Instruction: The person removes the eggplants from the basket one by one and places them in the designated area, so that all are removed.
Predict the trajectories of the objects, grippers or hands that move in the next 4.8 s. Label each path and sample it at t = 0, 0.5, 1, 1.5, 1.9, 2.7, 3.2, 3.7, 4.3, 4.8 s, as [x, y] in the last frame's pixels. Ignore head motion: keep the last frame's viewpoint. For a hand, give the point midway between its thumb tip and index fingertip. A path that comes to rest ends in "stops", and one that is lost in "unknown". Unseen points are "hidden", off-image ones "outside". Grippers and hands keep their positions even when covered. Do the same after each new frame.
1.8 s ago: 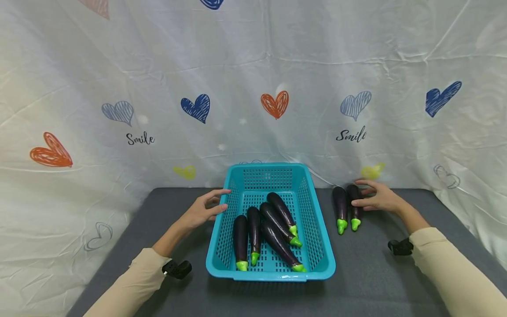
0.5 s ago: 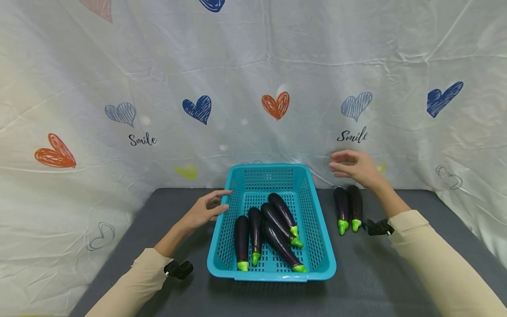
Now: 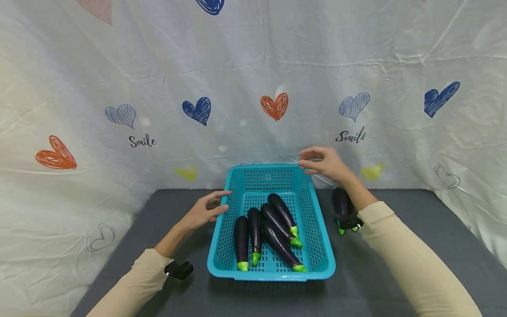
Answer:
purple eggplant with green stem: [283, 212] [283, 212] [283, 212] [283, 212] [283, 212] [283, 212] [283, 212] [283, 210] [280, 203] [278, 197]
right hand: [299, 160] [275, 164] [264, 170] [260, 177] [263, 183] [266, 193] [268, 196] [265, 193] [266, 186] [267, 177]

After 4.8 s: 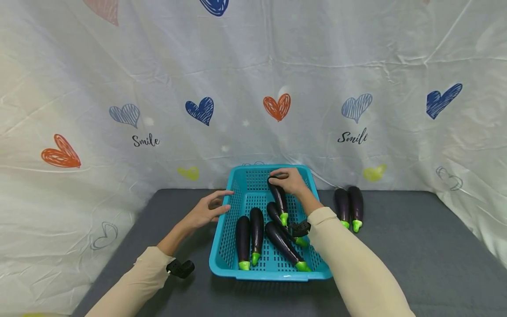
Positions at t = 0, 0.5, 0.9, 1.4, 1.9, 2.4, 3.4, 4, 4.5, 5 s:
purple eggplant with green stem: [280, 197] [273, 185] [276, 179] [285, 176] [294, 180] [302, 183] [324, 188] [360, 188] [381, 197] [382, 204]
right hand: [269, 178] [269, 170] [274, 163] [283, 159] [293, 164] [302, 167] [326, 172] [362, 172] [385, 181] [384, 188]

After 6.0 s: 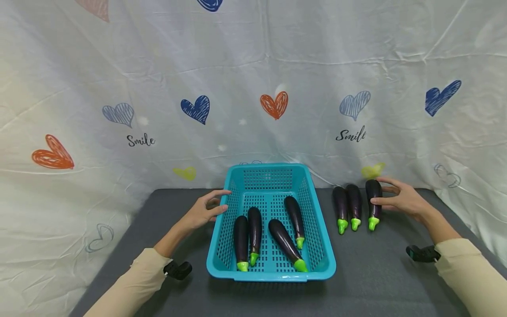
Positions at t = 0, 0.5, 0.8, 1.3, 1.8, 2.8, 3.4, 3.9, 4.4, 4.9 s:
right hand: [374, 189] [371, 191] [368, 193] [371, 193] [372, 183] [334, 171] [312, 163] [286, 158] [263, 163] [243, 176]

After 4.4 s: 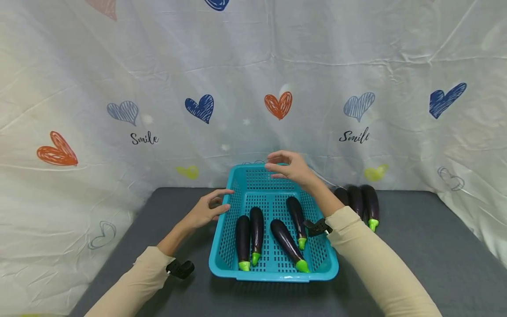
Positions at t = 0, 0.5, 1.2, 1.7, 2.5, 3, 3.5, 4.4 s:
purple eggplant with green stem: [257, 233] [257, 233] [257, 233] [257, 233] [257, 234] [257, 233] [258, 228] [256, 213]
right hand: [266, 163] [246, 176] [246, 192] [249, 202] [250, 210] [251, 211] [251, 206] [251, 192]

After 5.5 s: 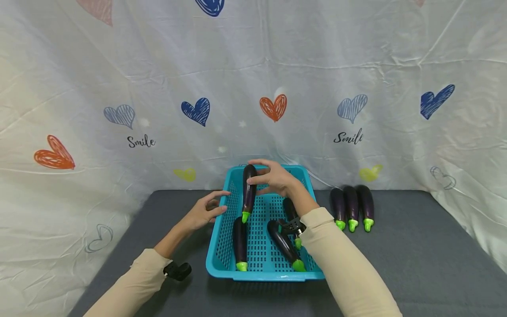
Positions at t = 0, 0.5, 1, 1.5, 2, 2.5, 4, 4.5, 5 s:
purple eggplant with green stem: [249, 191] [252, 185] [260, 179] [269, 178] [281, 177] [293, 177] [343, 187] [359, 195] [377, 201]
right hand: [247, 172] [250, 166] [258, 162] [268, 161] [280, 159] [293, 160] [343, 171] [360, 179] [377, 185]

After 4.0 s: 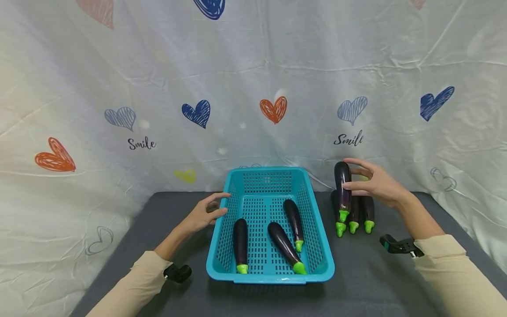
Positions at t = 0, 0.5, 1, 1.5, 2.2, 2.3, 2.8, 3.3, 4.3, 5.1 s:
purple eggplant with green stem: [344, 189] [360, 197] [377, 203] [382, 205] stops
right hand: [343, 173] [360, 180] [378, 187] [382, 188] [383, 191] [383, 192] [380, 195] [385, 187] [343, 175] [304, 165]

